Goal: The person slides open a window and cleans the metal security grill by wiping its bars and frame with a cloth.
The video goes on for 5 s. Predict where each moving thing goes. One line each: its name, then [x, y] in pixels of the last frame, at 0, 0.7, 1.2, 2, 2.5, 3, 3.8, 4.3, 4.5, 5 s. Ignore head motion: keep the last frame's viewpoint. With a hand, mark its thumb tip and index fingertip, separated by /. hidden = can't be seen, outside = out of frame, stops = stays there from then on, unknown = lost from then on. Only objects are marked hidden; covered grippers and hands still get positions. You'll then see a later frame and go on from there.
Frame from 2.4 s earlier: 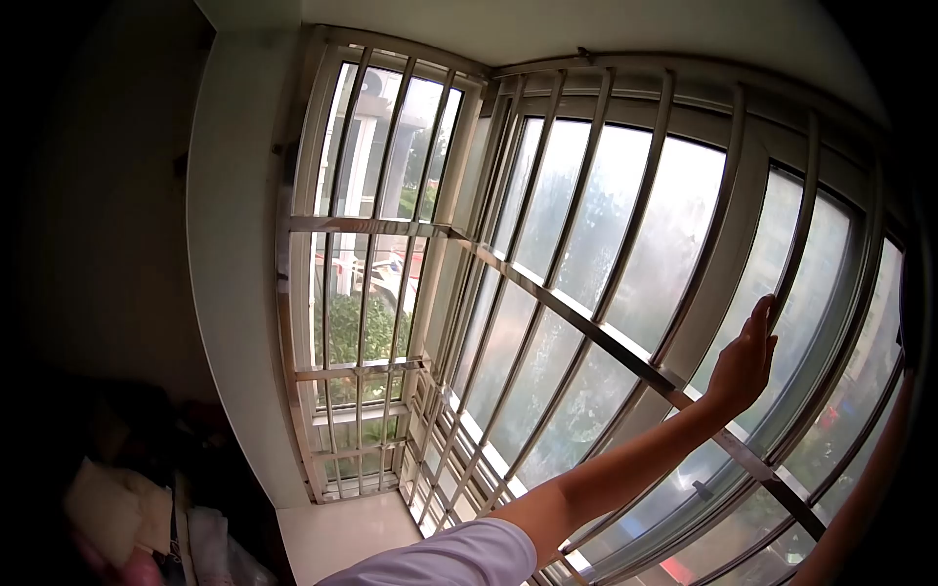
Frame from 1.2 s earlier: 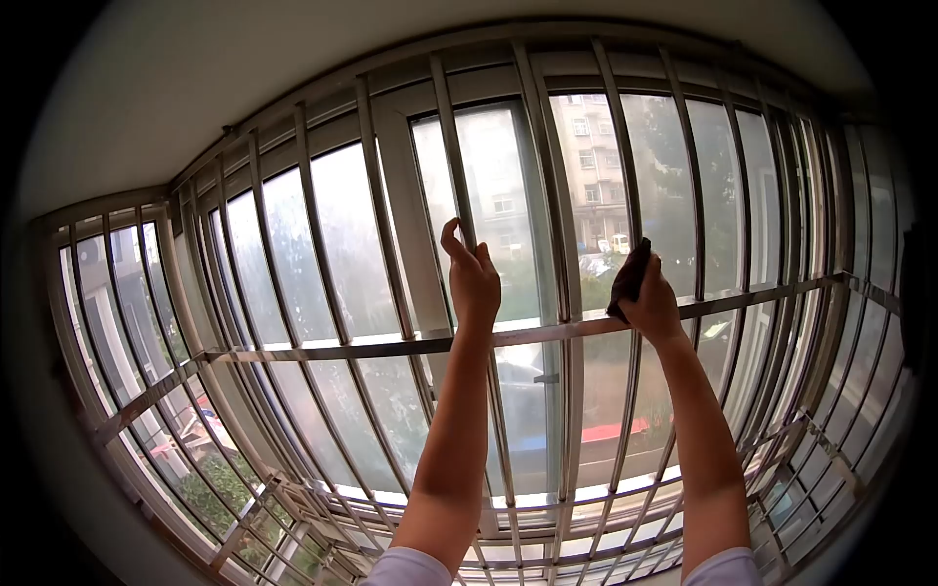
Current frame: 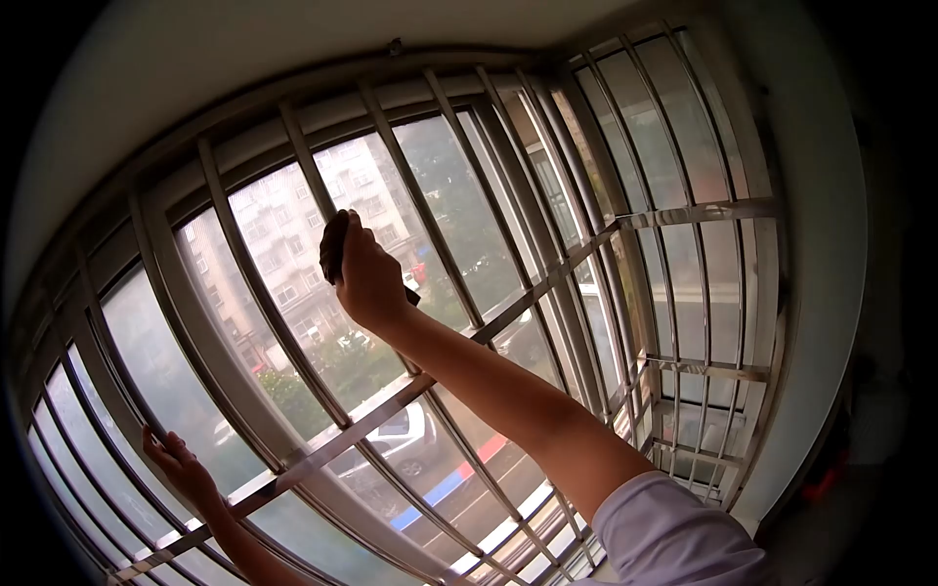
dark brown cloth: [336, 248] [283, 119] [302, 191] [416, 331] [392, 174] [364, 86] [421, 217] [479, 289] [532, 213] [446, 135]
left hand: [165, 435]/[145, 422] [181, 443]/[153, 438] [308, 335]/[261, 318] [294, 350]/[309, 347] [296, 352]/[305, 347] [298, 350]/[304, 346] [299, 350]/[308, 347] [300, 350]/[292, 345] [370, 284]/[320, 275] [355, 252]/[351, 263]
right hand: [340, 269]/[356, 212] [283, 132]/[300, 110] [297, 170]/[317, 152] [421, 312]/[415, 300] [394, 196]/[410, 146] [355, 98]/[360, 96] [410, 209]/[422, 207] [495, 287]/[478, 262] [533, 215]/[532, 188] [447, 150]/[464, 125]

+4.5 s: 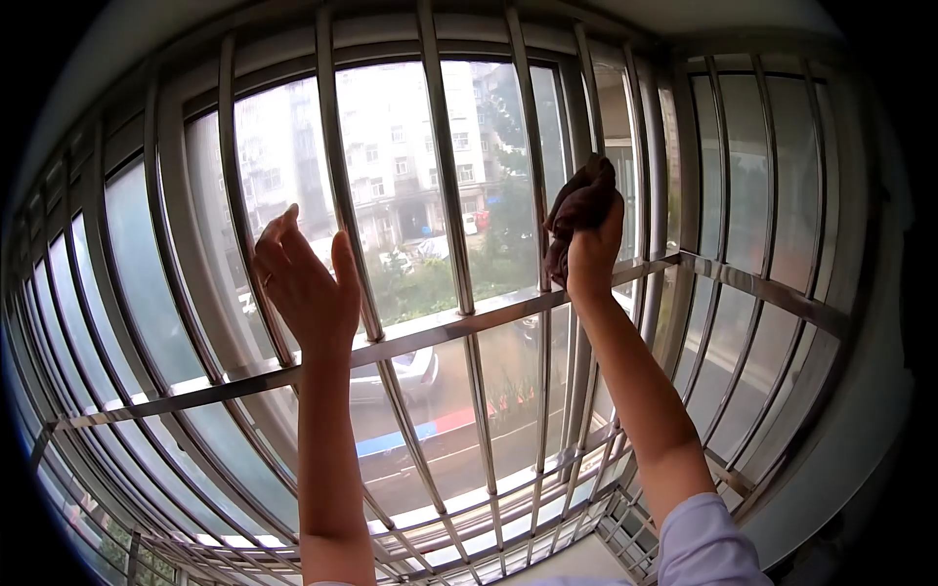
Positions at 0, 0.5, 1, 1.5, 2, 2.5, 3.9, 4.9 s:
dark brown cloth: [579, 209] [511, 86] [503, 47] [527, 168] [612, 228] [586, 144] [612, 235] [610, 58]
left hand: [342, 231]/[291, 206] [350, 188]/[346, 198] [349, 191]/[348, 200] [349, 190]/[351, 203] [353, 189]/[351, 195] [349, 192]/[348, 194] [349, 194]/[346, 192] [340, 196]/[332, 191]
right hand: [579, 213]/[589, 181] [507, 103]/[536, 81] [509, 33]/[529, 28] [524, 164]/[528, 158] [621, 213]/[622, 201] [581, 146]/[601, 129] [614, 242]/[613, 219] [610, 56]/[614, 56]

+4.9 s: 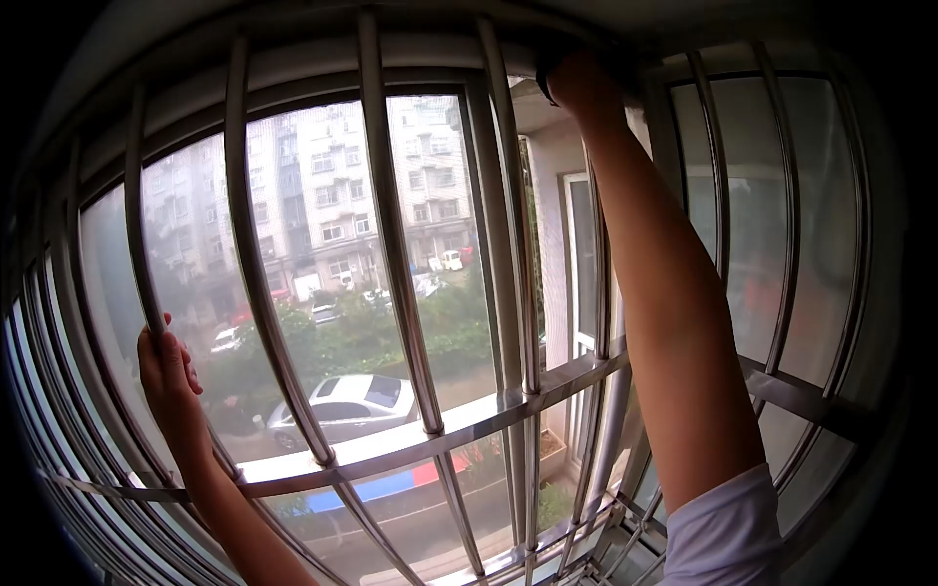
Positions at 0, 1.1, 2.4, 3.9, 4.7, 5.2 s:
dark brown cloth: [554, 70] [602, 344] [615, 356] [495, 438] [402, 465] [370, 481]
right hand: [553, 67]/[561, 67] [606, 361]/[615, 321] [614, 358]/[619, 345] [486, 416]/[494, 404] [399, 470]/[387, 442] [375, 477]/[348, 453]

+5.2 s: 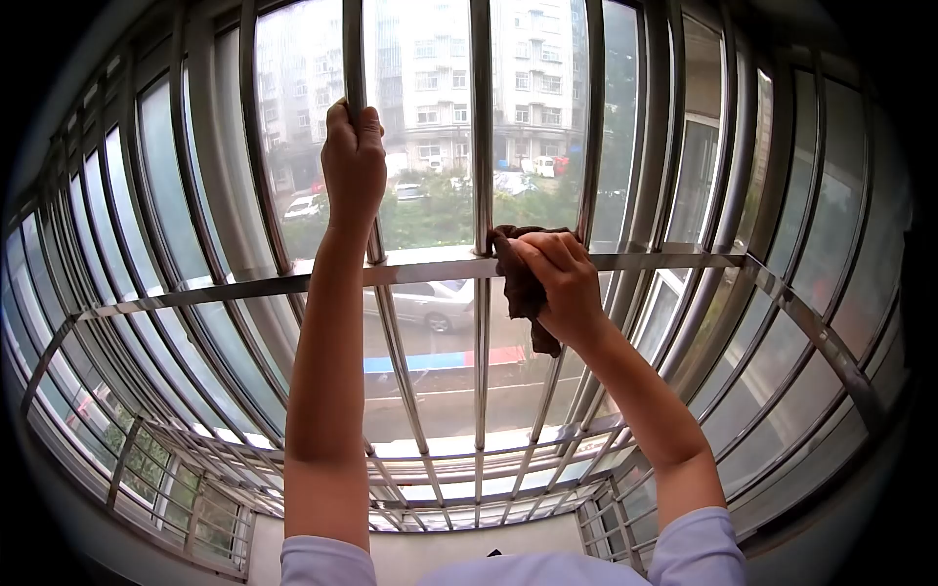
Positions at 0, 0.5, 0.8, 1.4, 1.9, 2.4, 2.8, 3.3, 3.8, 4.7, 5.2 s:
dark brown cloth: [522, 278] [407, 311] [401, 300] [417, 348] [486, 367] [724, 289] [752, 208] [768, 110] [804, 68] [798, 236] hidden
left hand: [368, 108]/[366, 109] [371, 109]/[359, 107] [372, 111]/[364, 102] [406, 357]/[361, 274] [489, 360]/[491, 325] [725, 270]/[723, 253] [753, 236]/[766, 203] [773, 132]/[777, 100] [809, 82]/[792, 54] [799, 247]/[793, 218] unknown
right hand: [523, 279]/[515, 244] [413, 269]/[414, 257] [406, 273]/[402, 257] [412, 300]/[379, 285] [541, 340]/[536, 308] [831, 348]/[842, 331] [869, 303]/[905, 288] [868, 315]/[901, 289] stops

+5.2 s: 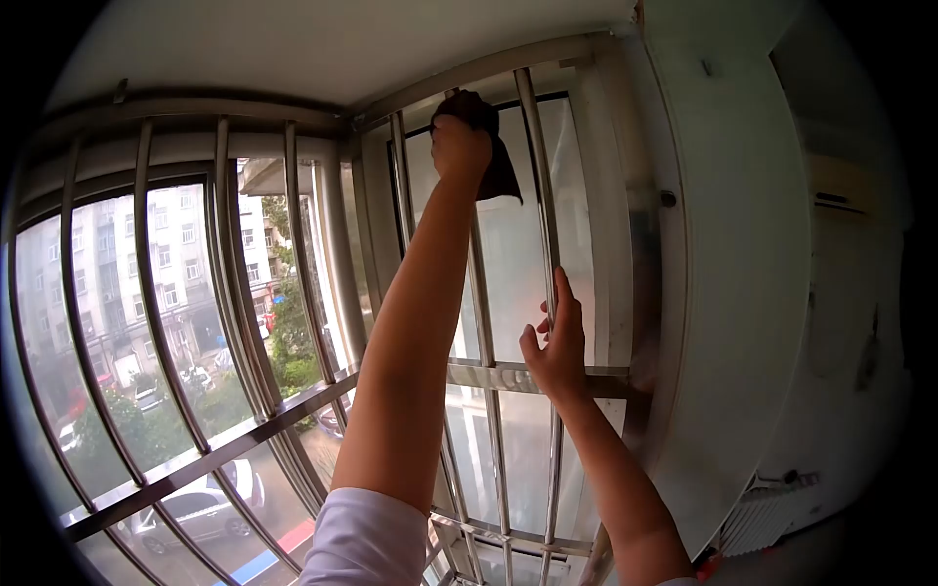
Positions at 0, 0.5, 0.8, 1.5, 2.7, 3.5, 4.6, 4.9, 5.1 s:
dark brown cloth: [481, 141] [484, 164] [491, 278] [542, 112] [547, 370] [541, 384] [518, 409] [464, 360] [468, 386]
left hand: [477, 117]/[449, 117] [473, 142]/[444, 143] [487, 259]/[466, 249] [522, 84]/[508, 94] [521, 360]/[531, 320] [540, 392]/[547, 371] [517, 412]/[512, 399] [504, 363]/[471, 345] [505, 355]/[462, 360]
right hand: [533, 329]/[560, 269] [534, 330]/[559, 271] [534, 331]/[560, 270] [635, 326]/[634, 286] [635, 334]/[635, 295] [634, 334]/[627, 297] [635, 333]/[618, 323] stops

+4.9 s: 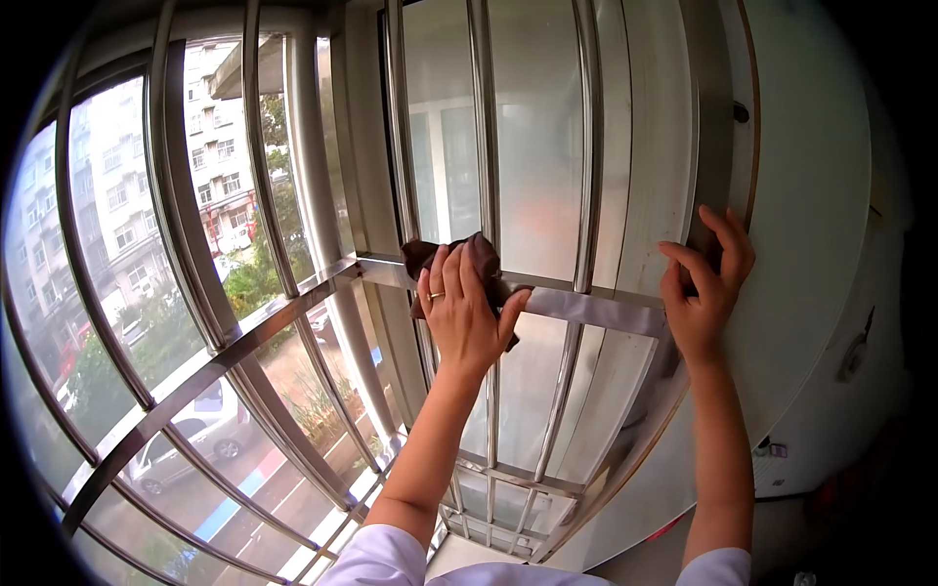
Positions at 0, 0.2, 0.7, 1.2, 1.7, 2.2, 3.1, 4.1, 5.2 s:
dark brown cloth: [463, 270] [464, 302] [456, 279] [414, 261] [481, 291] [388, 274] [389, 274] [337, 178] outside
left hand: [515, 276]/[474, 249] [514, 265]/[458, 268] [502, 263]/[475, 254] [447, 281]/[417, 252] [510, 312]/[502, 286] [372, 251]/[365, 232] [398, 285]/[392, 261] [371, 186]/[360, 154] outside
right hand: [682, 261]/[666, 248] [686, 262]/[667, 244] [597, 272]/[605, 247] [576, 285]/[596, 255] [577, 281]/[597, 255] [579, 284]/[596, 251] [578, 285]/[599, 254] [580, 286]/[600, 251] [581, 290]/[600, 263]

